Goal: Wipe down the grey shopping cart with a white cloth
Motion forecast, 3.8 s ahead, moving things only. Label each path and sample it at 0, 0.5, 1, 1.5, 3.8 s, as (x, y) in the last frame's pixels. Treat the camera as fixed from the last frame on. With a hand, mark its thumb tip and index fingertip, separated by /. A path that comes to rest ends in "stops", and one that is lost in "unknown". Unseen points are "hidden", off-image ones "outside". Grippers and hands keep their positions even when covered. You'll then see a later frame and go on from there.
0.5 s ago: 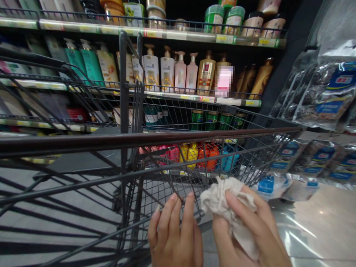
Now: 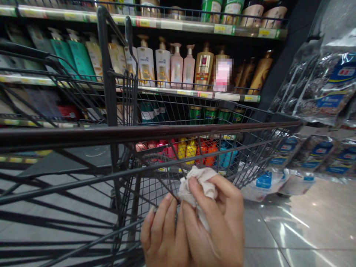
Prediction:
white cloth: (199, 188) (224, 205) (236, 175) (234, 190) (246, 157)
grey wire shopping cart: (153, 152) (154, 156) (153, 153) (152, 153) (173, 144)
left hand: (185, 224)/(186, 205) (187, 217)/(187, 197) (187, 215)/(186, 196) (186, 213)/(186, 196) (220, 202)/(227, 171)
right hand: (194, 196)/(190, 183) (222, 208)/(217, 200) (230, 176)/(231, 165) (231, 191)/(229, 180) (243, 168)/(244, 154)

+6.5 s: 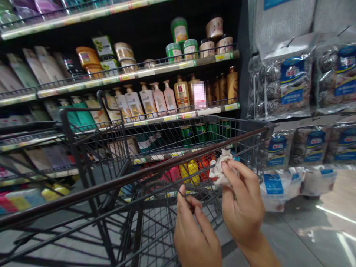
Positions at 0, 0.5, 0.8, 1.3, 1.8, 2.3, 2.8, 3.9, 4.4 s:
white cloth: (222, 168) (207, 172) (249, 154) (253, 153) (225, 180) (256, 191) (238, 167) (229, 177) (248, 196)
grey wire shopping cart: (145, 185) (147, 183) (150, 179) (153, 175) (151, 176) (156, 175) (159, 171) (157, 173) (158, 175)
left hand: (193, 208)/(181, 189) (195, 212)/(180, 192) (196, 206)/(182, 187) (198, 201)/(179, 185) (199, 203)/(179, 185) (199, 203)/(180, 184) (199, 202)/(178, 184) (199, 207)/(182, 188) (201, 207)/(182, 187)
right hand: (228, 179)/(223, 164) (210, 189)/(195, 177) (253, 165)/(239, 150) (256, 161)/(251, 144) (232, 193)/(219, 175) (266, 203)/(251, 180) (239, 178)/(230, 166) (230, 188)/(221, 180) (244, 204)/(244, 194)

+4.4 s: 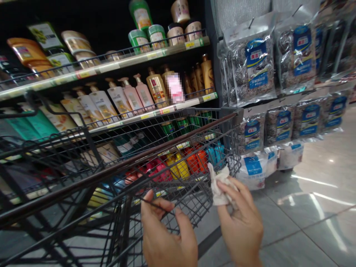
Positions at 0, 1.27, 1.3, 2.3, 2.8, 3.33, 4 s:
white cloth: (221, 185) (198, 181) (198, 181) (218, 172) (225, 185) (243, 165) (230, 166)
grey wire shopping cart: (114, 184) (115, 183) (114, 183) (119, 183) (114, 186) (114, 184) (125, 177)
left hand: (175, 206)/(151, 190) (176, 210)/(151, 194) (176, 211)/(150, 194) (182, 211)/(148, 198) (172, 210)/(146, 201) (207, 214)/(205, 186) (209, 174)/(200, 161)
right hand: (219, 194)/(216, 184) (203, 193)/(189, 188) (204, 192)/(190, 188) (225, 179)/(216, 166) (232, 189)/(224, 177) (244, 172)/(246, 155) (238, 171)/(226, 161)

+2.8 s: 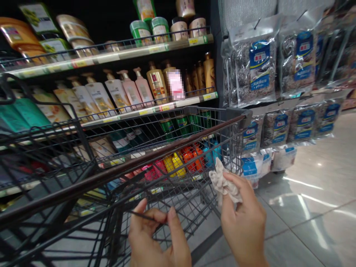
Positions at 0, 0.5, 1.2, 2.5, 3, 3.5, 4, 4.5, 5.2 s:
white cloth: (224, 184) (242, 165) (229, 166) (237, 137) (231, 157) (232, 173) (236, 152) (235, 180) (234, 169)
grey wire shopping cart: (111, 182) (111, 179) (123, 172) (125, 175) (132, 170) (133, 171) (128, 181) (123, 186) (132, 180)
left hand: (170, 208)/(143, 198) (205, 212)/(204, 185) (209, 173)/(199, 159) (206, 174)/(202, 161) (205, 173)/(200, 161) (205, 172)/(202, 160) (208, 174)/(203, 162) stops
right hand: (230, 188)/(223, 176) (243, 171)/(245, 155) (236, 170)/(225, 160) (241, 140)/(238, 129) (236, 160)/(228, 152) (236, 177)/(227, 169) (242, 157)/(235, 144) (233, 181)/(231, 174) (234, 173)/(231, 164)

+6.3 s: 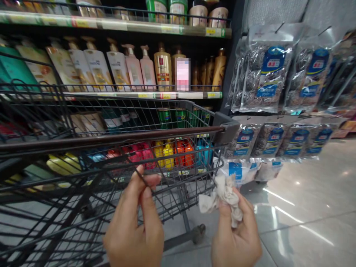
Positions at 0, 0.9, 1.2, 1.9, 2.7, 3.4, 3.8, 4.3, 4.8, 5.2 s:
white cloth: (224, 198) (203, 202) (202, 191) (190, 207) (206, 196) (207, 210) (217, 192) (211, 198) (210, 209) (234, 211)
grey wire shopping cart: (100, 159) (100, 158) (98, 158) (96, 159) (101, 157) (102, 157) (110, 160) (116, 157) (117, 155) (113, 158)
left hand: (151, 195)/(142, 169) (179, 184)/(181, 166) (175, 193)/(184, 175) (174, 192)/(181, 178) (175, 192)/(181, 179) (187, 192)/(179, 179) (187, 196)/(181, 187) (185, 197)/(180, 187) (186, 193)/(180, 182) (184, 193)/(179, 185)
right hand: (222, 202)/(227, 190) (206, 205)/(204, 198) (203, 199)/(204, 192) (192, 212)/(187, 206) (206, 202)/(202, 191) (209, 213)/(209, 207) (218, 202)/(221, 186) (210, 207)/(207, 201) (208, 213)/(205, 212) (231, 210)/(250, 202)

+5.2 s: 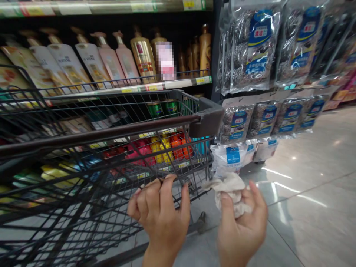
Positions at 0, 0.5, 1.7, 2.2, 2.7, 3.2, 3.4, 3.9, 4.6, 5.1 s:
white cloth: (231, 193) (200, 171) (222, 177) (214, 189) (211, 111) (202, 123) (198, 106) (204, 137) (180, 136) (206, 166)
grey wire shopping cart: (92, 159) (93, 160) (77, 172) (65, 173) outside hidden hidden hidden hidden hidden
left hand: (180, 184)/(173, 176) (179, 187)/(173, 179) (171, 197)/(165, 193) (160, 206)/(155, 194) (140, 204)/(148, 190) (165, 155)/(157, 132) (147, 147)/(154, 128) (137, 150)/(154, 131) (142, 150)/(153, 132) (150, 152)/(153, 133)
right hand: (228, 193)/(246, 182) (201, 188)/(200, 155) (219, 182)/(222, 160) (218, 194)/(212, 181) (232, 132)/(218, 99) (210, 124)/(195, 117) (199, 108)/(193, 104) (203, 153)/(200, 137) (190, 148)/(167, 130) (207, 166)/(199, 165)

